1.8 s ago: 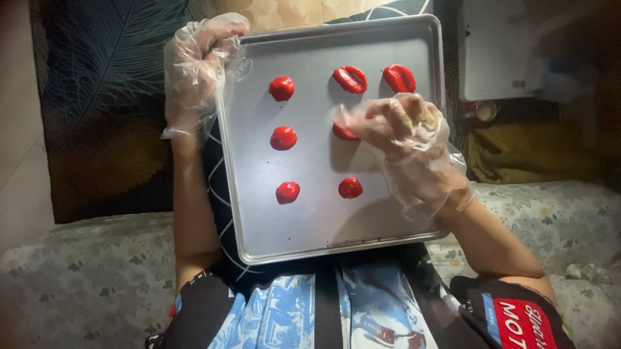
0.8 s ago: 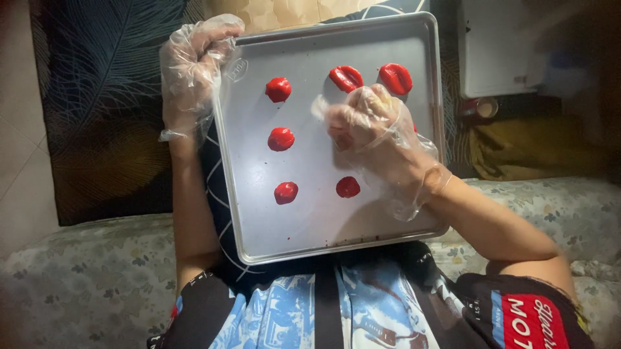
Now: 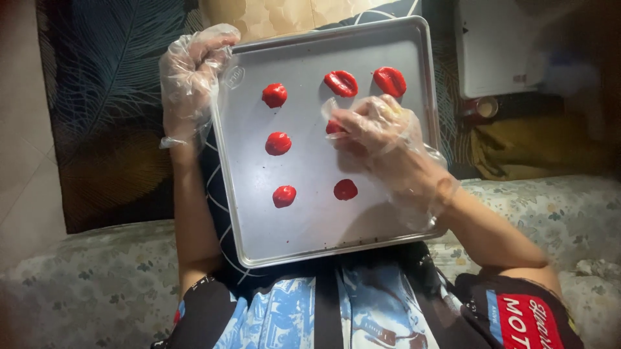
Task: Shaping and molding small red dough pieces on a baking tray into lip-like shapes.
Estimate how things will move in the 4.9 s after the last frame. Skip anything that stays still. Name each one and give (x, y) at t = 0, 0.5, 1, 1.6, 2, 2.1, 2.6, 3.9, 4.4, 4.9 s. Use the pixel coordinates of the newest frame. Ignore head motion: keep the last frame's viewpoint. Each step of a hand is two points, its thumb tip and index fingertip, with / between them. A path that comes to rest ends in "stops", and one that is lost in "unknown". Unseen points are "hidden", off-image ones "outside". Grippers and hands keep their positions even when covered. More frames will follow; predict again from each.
right hand: (337, 138)/(333, 115) (389, 155)/(378, 125) (360, 112)/(352, 128) (384, 113)/(349, 118) (371, 155)/(339, 126) (381, 143)/(330, 122) (378, 131)/(338, 104) (417, 170)/(413, 108) (397, 134)/(355, 136) (368, 126)/(373, 111)

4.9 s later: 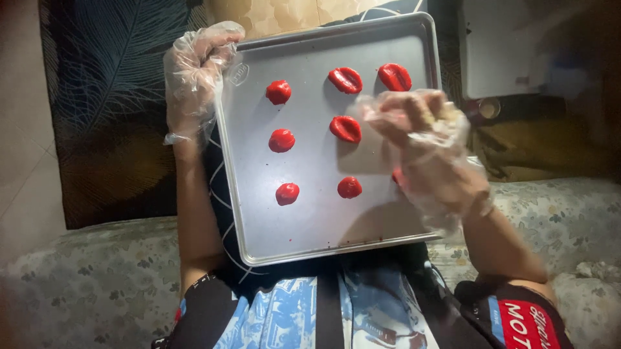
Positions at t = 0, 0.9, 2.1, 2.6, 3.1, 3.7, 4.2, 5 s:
right hand: (371, 126)/(376, 112) (364, 118)/(362, 120) (439, 212)/(365, 131) (406, 131)/(362, 124) (424, 160)/(396, 101) (358, 123)/(351, 117) (389, 136)/(358, 115) (399, 108)/(392, 99)

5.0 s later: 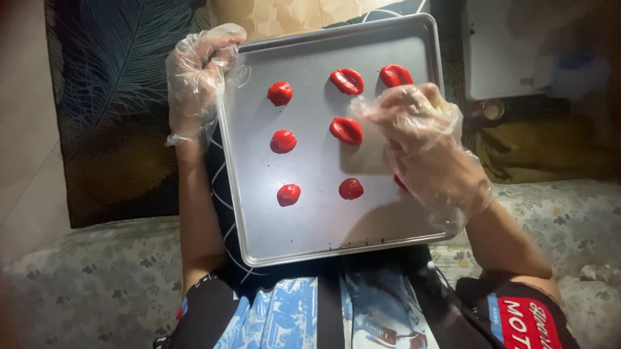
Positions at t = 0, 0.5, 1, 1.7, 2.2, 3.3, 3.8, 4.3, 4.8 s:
metal baking tray: (333, 141) (332, 145) (333, 142) (336, 143) (343, 139) (323, 147) (324, 148) (327, 149) (320, 147)
red dough piece: (346, 130) (343, 131) (344, 132) (347, 135) (358, 131) (337, 141) stops
left hand: (229, 51)/(242, 41) (229, 54)/(241, 43) (230, 53)/(242, 40) (336, 142)/(338, 131) (338, 114)/(335, 123) (310, 122)/(319, 132) (305, 122)/(319, 131) (275, 139)/(284, 116) (257, 109)/(255, 94)
right hand: (402, 110)/(394, 100) (351, 132)/(360, 138) (358, 138)/(369, 149) (426, 133)/(434, 125) (422, 130)/(428, 127) (397, 145)/(401, 141) (400, 147)/(399, 138) (419, 130)/(403, 123) (352, 121)/(329, 130)

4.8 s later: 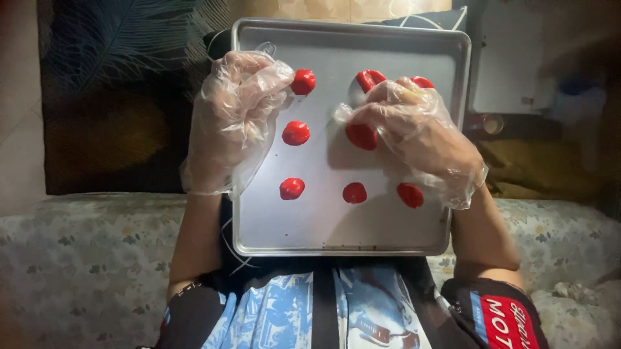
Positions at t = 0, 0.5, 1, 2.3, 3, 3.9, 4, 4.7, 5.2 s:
left hand: (284, 91)/(287, 75) (279, 86)/(288, 70) (280, 86)/(288, 65) (275, 84)/(288, 77) (273, 83)/(287, 72) (272, 85)/(282, 74) (273, 83)/(280, 74) stops
right hand: (376, 118)/(353, 123) (392, 120)/(367, 115) (404, 141)/(373, 123) (410, 144)/(374, 136) (406, 123)/(396, 126) (402, 151)/(356, 141) (415, 157)/(364, 144) (414, 156)/(366, 148) (403, 156)/(359, 143)

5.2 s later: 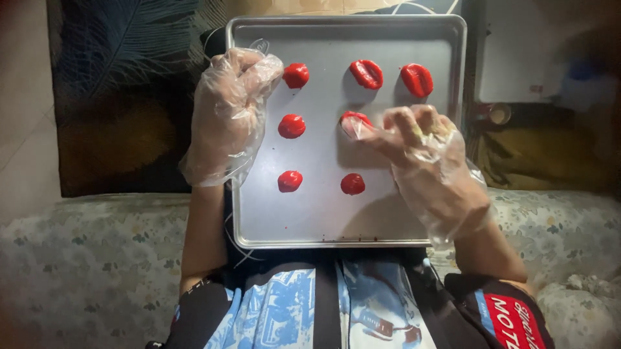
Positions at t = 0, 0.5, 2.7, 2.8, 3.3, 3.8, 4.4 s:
left hand: (268, 72)/(274, 67) (265, 74)/(276, 68) (259, 76)/(267, 86) (263, 74)/(275, 76) (258, 83)/(284, 68) (264, 81)/(286, 69) (255, 89)/(286, 71)
right hand: (401, 146)/(354, 133) (399, 132)/(365, 108) (380, 148)/(367, 142) (399, 154)/(369, 147) (366, 184)/(341, 167) (369, 191)/(348, 170) (377, 192)/(347, 172)

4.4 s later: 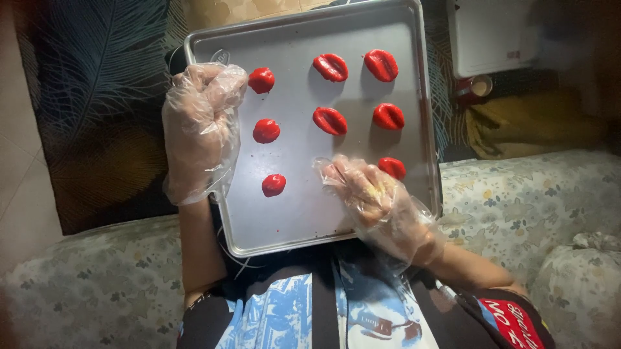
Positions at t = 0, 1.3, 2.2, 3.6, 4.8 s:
left hand: (217, 102)/(243, 80) (215, 110)/(242, 83) (217, 103)/(236, 93) stops
right hand: (357, 184)/(324, 169) (352, 191)/(326, 169) (349, 180)/(342, 172) (358, 171)/(337, 156) (348, 174)/(332, 171)

